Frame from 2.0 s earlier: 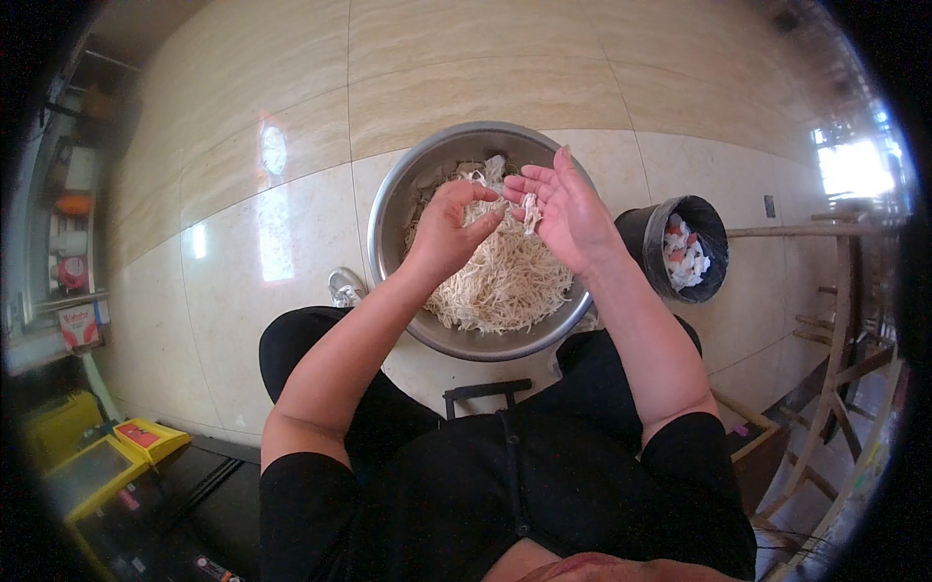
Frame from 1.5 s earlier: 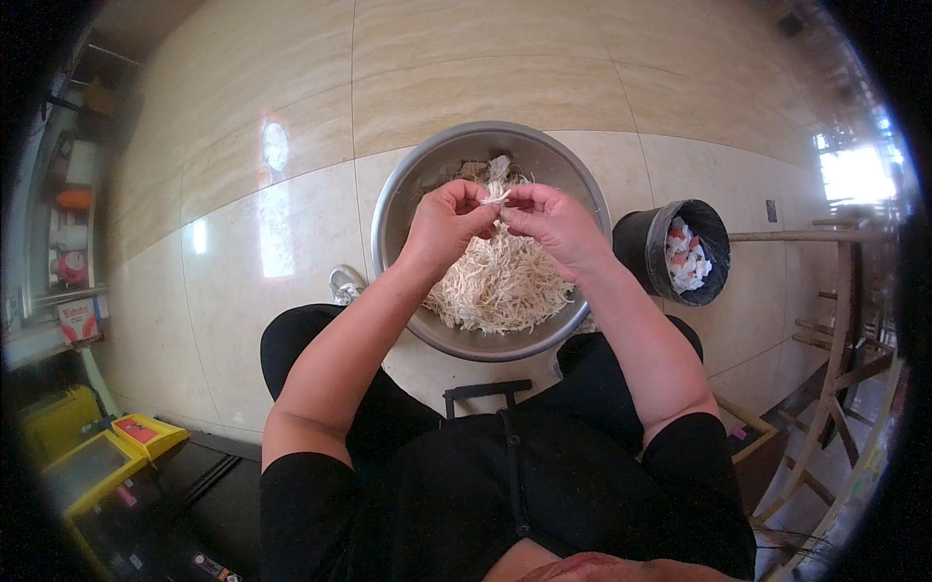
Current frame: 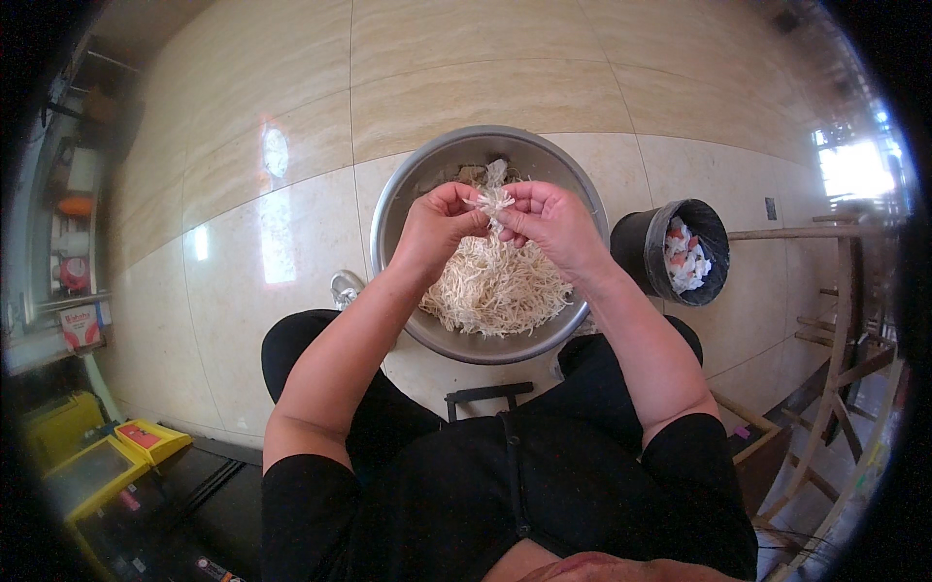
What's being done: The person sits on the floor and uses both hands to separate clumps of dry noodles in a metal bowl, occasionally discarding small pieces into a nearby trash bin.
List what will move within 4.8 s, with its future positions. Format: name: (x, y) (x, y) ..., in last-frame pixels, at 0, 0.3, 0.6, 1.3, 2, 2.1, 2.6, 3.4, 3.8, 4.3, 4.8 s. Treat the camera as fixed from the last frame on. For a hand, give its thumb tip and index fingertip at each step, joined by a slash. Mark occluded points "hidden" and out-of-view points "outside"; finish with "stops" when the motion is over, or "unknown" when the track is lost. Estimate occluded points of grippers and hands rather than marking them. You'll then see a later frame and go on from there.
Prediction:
small pale stringy clump: (494, 205) (497, 204) (512, 198) (492, 204) (498, 214) (498, 214) (500, 208) (505, 209) (498, 207) (497, 203) (493, 213)

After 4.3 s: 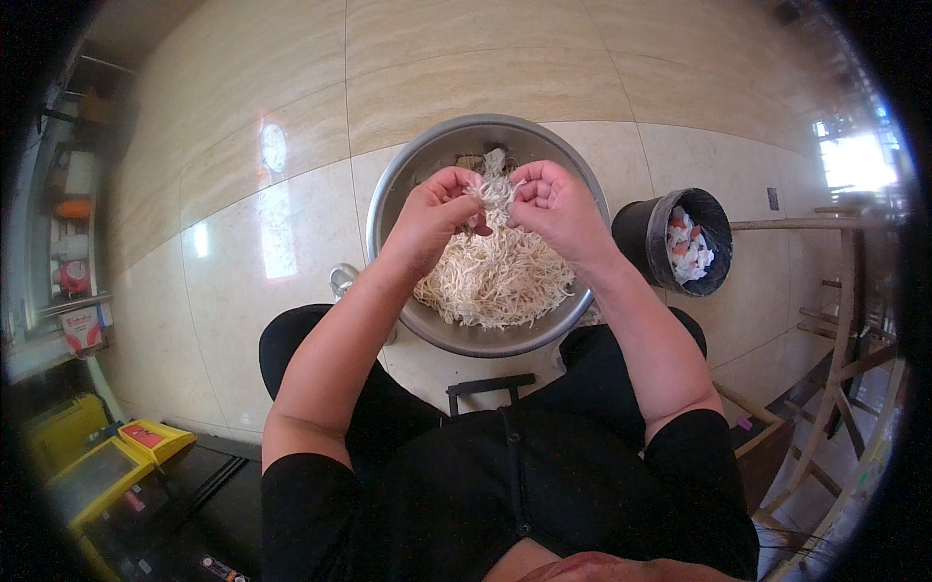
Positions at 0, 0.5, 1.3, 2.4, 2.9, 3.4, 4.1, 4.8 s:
left hand: (486, 204)/(483, 195) (481, 217)/(489, 186) (483, 222)/(490, 171) (485, 202)/(479, 198) (490, 205)/(487, 197) (481, 216)/(491, 202) (460, 211)/(465, 193) (457, 193)/(467, 179)
right hand: (510, 210)/(513, 185) (502, 216)/(501, 189) (496, 219)/(499, 205) (507, 199)/(507, 199) (502, 208)/(502, 202) (520, 201)/(513, 193) (526, 234)/(530, 217) (537, 245)/(546, 233)

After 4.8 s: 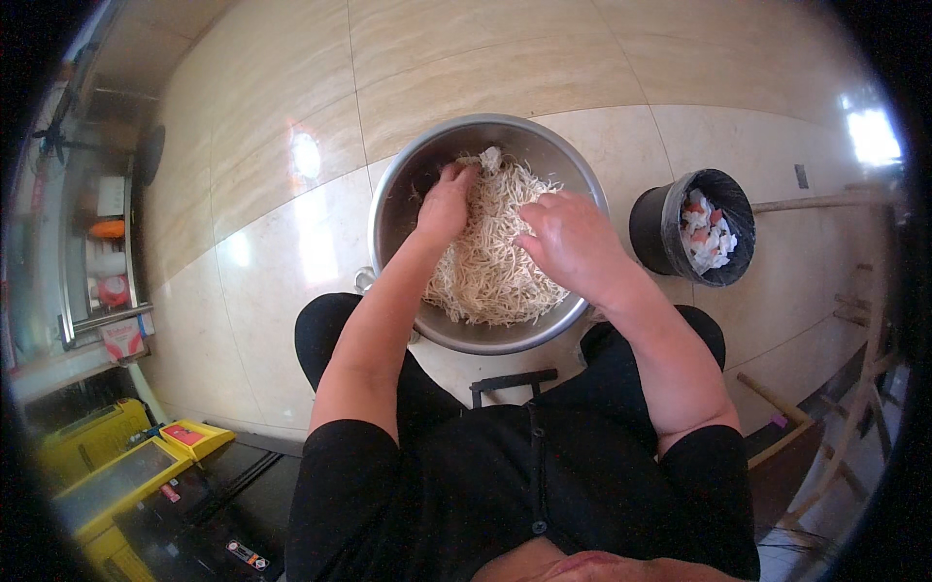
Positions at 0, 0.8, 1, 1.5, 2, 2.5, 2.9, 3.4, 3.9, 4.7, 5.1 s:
thick beige fibrous clump: (466, 164) (452, 192) (454, 197) (457, 208) (469, 194) (494, 200) (500, 213) (498, 206) (523, 185) (770, 202) (757, 199)
left hand: (461, 193)/(471, 179) (465, 200)/(451, 186) (461, 189)/(465, 193) (455, 199)/(466, 189) (461, 186)/(478, 177) (489, 218)/(492, 211) (433, 185)/(436, 187) (474, 185)/(488, 175) (503, 202)/(507, 207) (477, 238)/(467, 226) (479, 241)/(471, 227)
right hand: (526, 241)/(535, 229) (524, 240)/(532, 228) (516, 240)/(524, 225) (472, 227)/(479, 216) (482, 197)/(485, 182) (475, 198)/(474, 206) (489, 231)/(498, 225) (483, 192)/(482, 201) (509, 163)/(503, 170) (814, 182)/(793, 203) (795, 193)/(782, 207)

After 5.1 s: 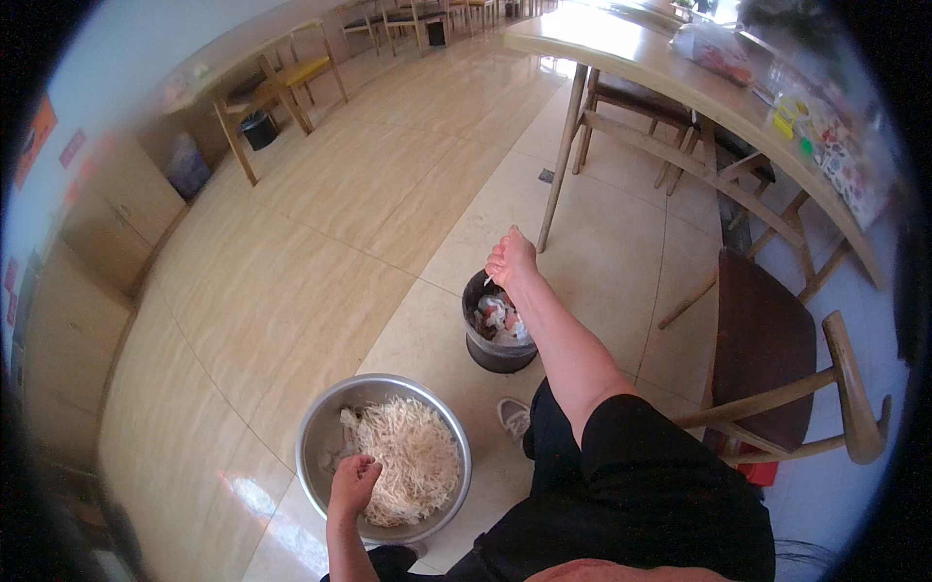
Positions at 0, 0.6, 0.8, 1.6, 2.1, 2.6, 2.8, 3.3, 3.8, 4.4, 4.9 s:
thick beige fibrous clump: (492, 271) (449, 286) (374, 401) (331, 450) (337, 448) (343, 448) (344, 447) stops
left hand: (380, 468)/(371, 465) (357, 455)/(352, 453) (350, 444)/(349, 440) (340, 453)/(339, 454) (336, 450)/(337, 447) (340, 449)/(342, 448) (337, 448)/(342, 446) (341, 452)/(338, 450) stops
right hand: (515, 225)/(513, 247) (461, 257)/(448, 277) (368, 368)/(366, 396) (324, 444)/(333, 457) (337, 455)/(334, 448) (343, 446)/(348, 444) stops

